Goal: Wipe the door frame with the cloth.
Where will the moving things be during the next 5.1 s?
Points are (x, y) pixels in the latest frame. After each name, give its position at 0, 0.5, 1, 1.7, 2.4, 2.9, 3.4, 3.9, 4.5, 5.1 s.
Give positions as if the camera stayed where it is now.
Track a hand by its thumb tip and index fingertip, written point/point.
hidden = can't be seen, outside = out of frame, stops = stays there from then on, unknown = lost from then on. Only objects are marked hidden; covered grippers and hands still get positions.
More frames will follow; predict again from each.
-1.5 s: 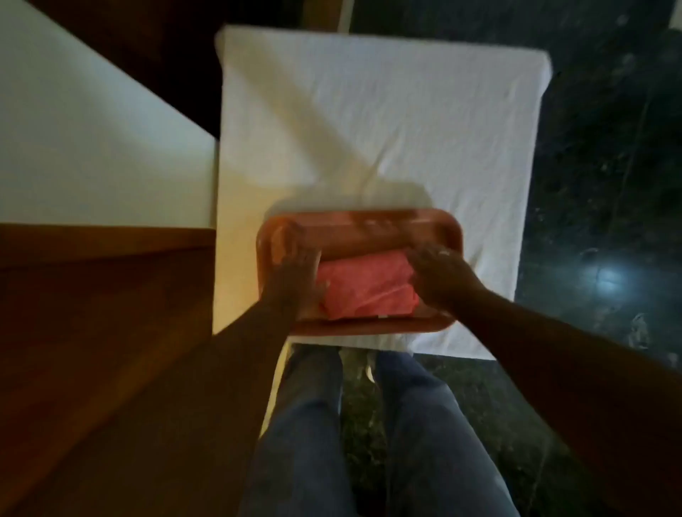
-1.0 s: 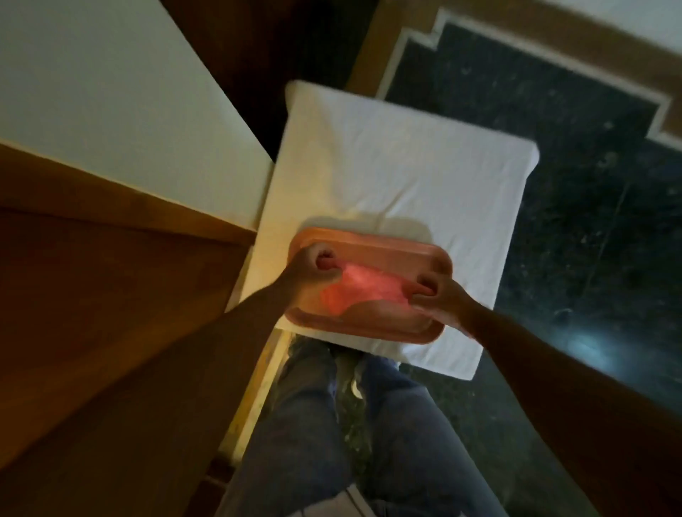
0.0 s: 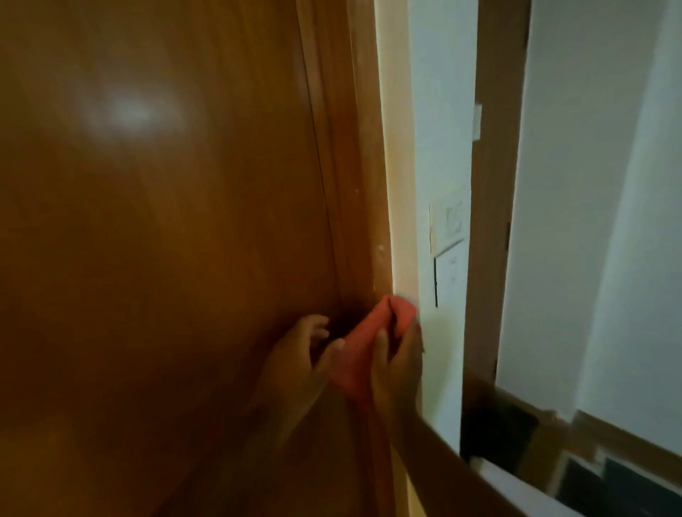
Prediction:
red cloth: (369, 343) (364, 73) (369, 216) (351, 2) outside outside outside outside outside hidden
left hand: (337, 331)/(324, 308) (275, 201)/(257, 142) (277, 199)/(255, 136) outside outside outside outside outside outside unknown
right hand: (373, 327)/(391, 309) (331, 111)/(352, 57) (342, 227)/(351, 184) (314, 57)/outside outside outside outside outside outside unknown

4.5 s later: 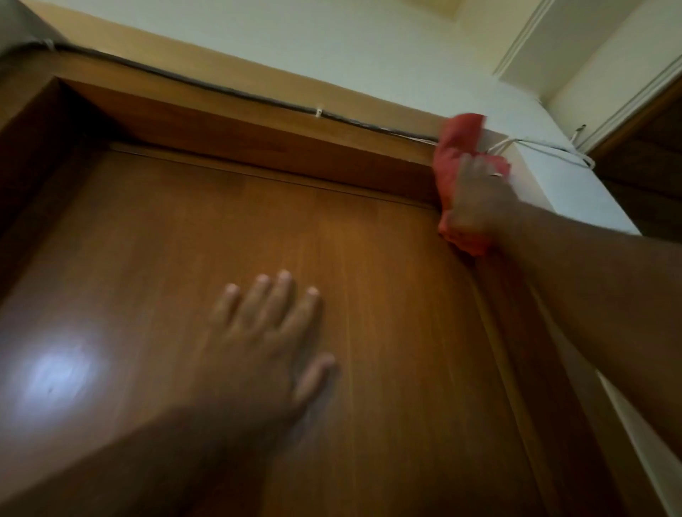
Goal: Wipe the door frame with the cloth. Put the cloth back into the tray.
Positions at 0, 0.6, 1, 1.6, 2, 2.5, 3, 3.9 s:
red cloth: (462, 179) (192, 115) (451, 174) (599, 509) (590, 472) hidden hidden hidden
left hand: (326, 353)/(308, 291) (184, 293)/(164, 225) (179, 291)/(160, 228) outside outside outside unknown
right hand: (446, 226)/(458, 167) (200, 159)/(177, 84) (437, 198)/(450, 167) outside/(597, 471) outside/(593, 430) unknown

